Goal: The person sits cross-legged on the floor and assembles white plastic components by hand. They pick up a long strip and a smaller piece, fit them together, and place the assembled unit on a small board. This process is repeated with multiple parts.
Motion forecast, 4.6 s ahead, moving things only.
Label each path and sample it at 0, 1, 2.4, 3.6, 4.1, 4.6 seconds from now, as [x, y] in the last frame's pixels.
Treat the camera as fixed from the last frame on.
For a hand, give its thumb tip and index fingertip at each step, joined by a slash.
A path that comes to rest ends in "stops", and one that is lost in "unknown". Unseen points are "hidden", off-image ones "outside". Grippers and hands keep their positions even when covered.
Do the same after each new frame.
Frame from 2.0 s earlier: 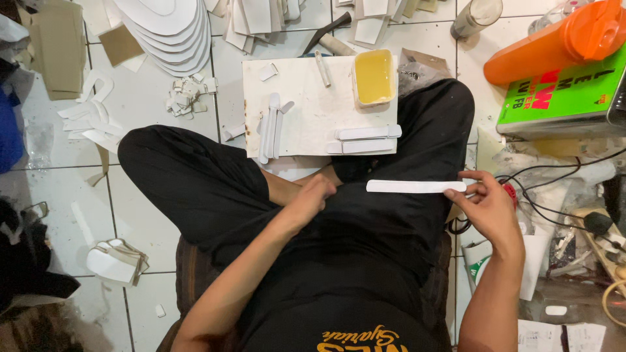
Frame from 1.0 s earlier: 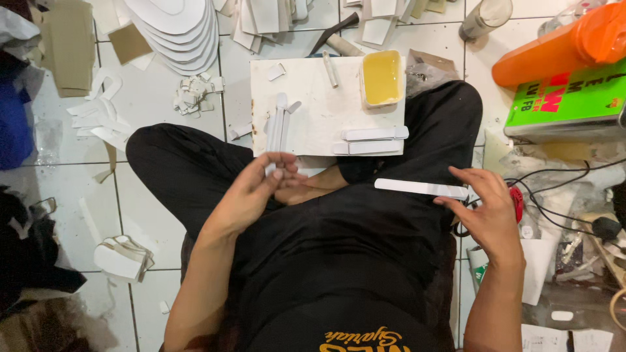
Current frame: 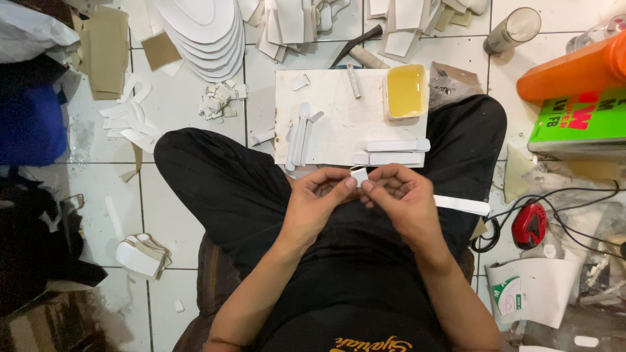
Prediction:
folded white strip: [306, 141] hidden [358, 187] [369, 200] [366, 205] [360, 199]
small white tab with loop: [359, 176] hidden [398, 193] hidden hidden hidden
left hand: [356, 180]/[353, 172] [322, 133]/[314, 117] [340, 196]/[346, 176] [355, 204]/[358, 184] [339, 206]/[345, 204] [350, 222]/[351, 219]
right hand: [365, 185]/[368, 178] [352, 194]/[350, 188] [404, 190]/[406, 184] [365, 210]/[370, 181] [366, 215]/[358, 198] [353, 229]/[356, 220]

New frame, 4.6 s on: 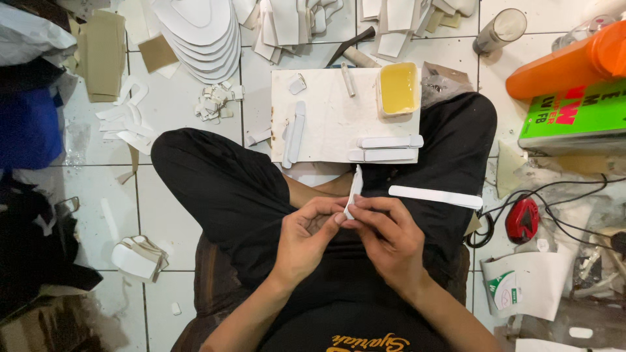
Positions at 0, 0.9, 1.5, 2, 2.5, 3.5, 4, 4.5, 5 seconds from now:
folded white strip: [355, 192] [325, 211] [360, 257] [369, 250] [364, 235] [309, 177] [293, 182] [373, 169] [418, 152]
small white tab with loop: hidden [358, 203] [355, 236] [359, 239] [374, 213] [404, 162] [379, 141] [358, 125] [358, 125]
left hand: [345, 214]/[346, 211] [295, 223]/[293, 223] [339, 238]/[334, 239] [339, 240]/[340, 243] [344, 230]/[342, 234] [285, 192]/[293, 192] [293, 192]/[300, 187] [365, 181]/[368, 177] [305, 95]/[300, 81]
right hand: [349, 220]/[351, 210] [348, 273]/[342, 185] [344, 249]/[342, 227] [353, 242]/[349, 237] [348, 255]/[347, 221] [397, 171]/[401, 157] [349, 131]/[350, 116] [359, 188]/[363, 169] [416, 141]/[407, 143]

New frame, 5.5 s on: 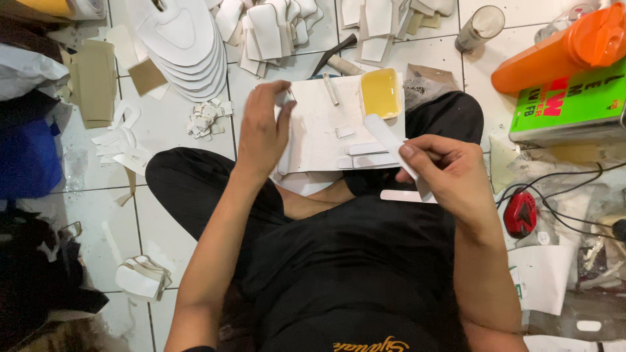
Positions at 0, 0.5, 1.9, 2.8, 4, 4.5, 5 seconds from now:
folded white strip: [396, 149] [375, 206] [373, 212] [372, 209] [373, 159] stops
small white tab with loop: [284, 98] [329, 186] [335, 219] [330, 213] [341, 163] stops
left hand: [290, 100]/[287, 84] [334, 185]/[336, 169] [342, 216]/[344, 214] [330, 210]/[329, 208] [342, 166]/[340, 170] [337, 160]/[335, 165] [339, 161]/[332, 167]
right hand: [404, 151]/[397, 153] [374, 205]/[381, 210] [353, 216]/[358, 213] [396, 211]/[402, 209] [395, 164]/[398, 155] [396, 156]/[401, 152] [390, 155]/[401, 154]

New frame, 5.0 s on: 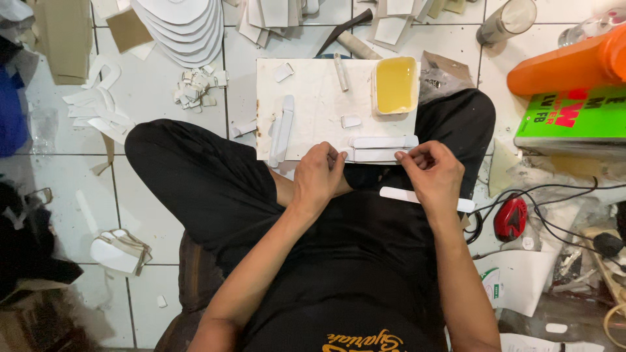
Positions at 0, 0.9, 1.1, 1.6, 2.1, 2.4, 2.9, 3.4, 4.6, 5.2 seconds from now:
folded white strip: [285, 128] [291, 117] [302, 125] [344, 184] [343, 195] [334, 193] [336, 191] [365, 211] [384, 145] [384, 141]
left hand: [343, 155]/[334, 160] [298, 120]/[291, 117] [309, 123]/[308, 123] [292, 179]/[329, 177] [314, 211]/[320, 190] [305, 206]/[309, 185] [308, 202]/[309, 180] [339, 218]/[338, 203] [356, 154]/[358, 139] [358, 148]/[359, 137]
right hand: [398, 155]/[410, 155] [420, 188]/[424, 190] [412, 187]/[414, 189] [379, 184]/[382, 177] [378, 195]/[380, 190] [380, 200]/[375, 187] [385, 198]/[380, 180] [384, 219]/[381, 206] [414, 143]/[420, 134] [416, 136]/[421, 130]

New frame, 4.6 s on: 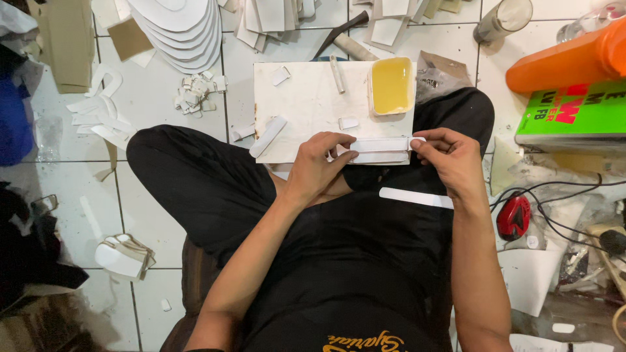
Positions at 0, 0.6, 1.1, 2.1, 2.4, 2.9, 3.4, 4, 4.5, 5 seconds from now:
folded white strip: [268, 137] [268, 137] [268, 137] [303, 161] [329, 196] [319, 193] [312, 231] [318, 194] [322, 199] [327, 231]
small white tab with loop: hidden hidden hidden hidden [351, 183] [305, 176] [335, 211] [354, 212] hidden hidden
left hand: [354, 155]/[355, 140] [355, 149]/[356, 138] [351, 150]/[355, 140] [304, 170]/[298, 155] [334, 215]/[330, 196] [317, 191]/[312, 192] [329, 221]/[332, 204] [307, 203]/[307, 181] [304, 189]/[304, 180] [337, 220]/[343, 213]
right hand: [412, 142]/[418, 134] [414, 135]/[418, 129] [418, 137]/[419, 132] [383, 173]/[387, 159] [333, 196]/[338, 166] [327, 223]/[327, 209] [333, 210]/[334, 194] [361, 209]/[353, 206] [338, 230]/[357, 216] [340, 211]/[340, 219]

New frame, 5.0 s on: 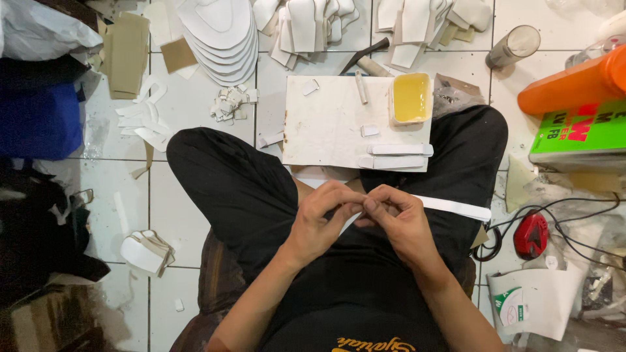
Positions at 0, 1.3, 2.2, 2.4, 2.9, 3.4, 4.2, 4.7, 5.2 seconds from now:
folded white strip: [350, 221] [367, 225] [385, 214] [393, 212] [457, 193] [418, 190] [410, 196] [417, 201] [428, 199]
small white tab with loop: hidden [324, 238] [347, 224] [343, 219] [324, 131] [326, 129] [321, 115] [318, 108] [316, 98]
left hand: [363, 204]/[369, 197] [329, 254]/[338, 254] [365, 229]/[365, 212] [361, 224]/[361, 209] [331, 139]/[327, 127] [336, 174]/[353, 179] [326, 125]/[330, 120] [314, 115]/[318, 109] [347, 126]/[343, 119]
right hand: [364, 201]/[362, 209] [400, 210]/[394, 217] [368, 222]/[379, 198] [378, 210]/[388, 208] [445, 187]/[453, 184] [411, 186]/[427, 194] [411, 197]/[403, 198] [417, 200]/[413, 201] [428, 199]/[424, 200]

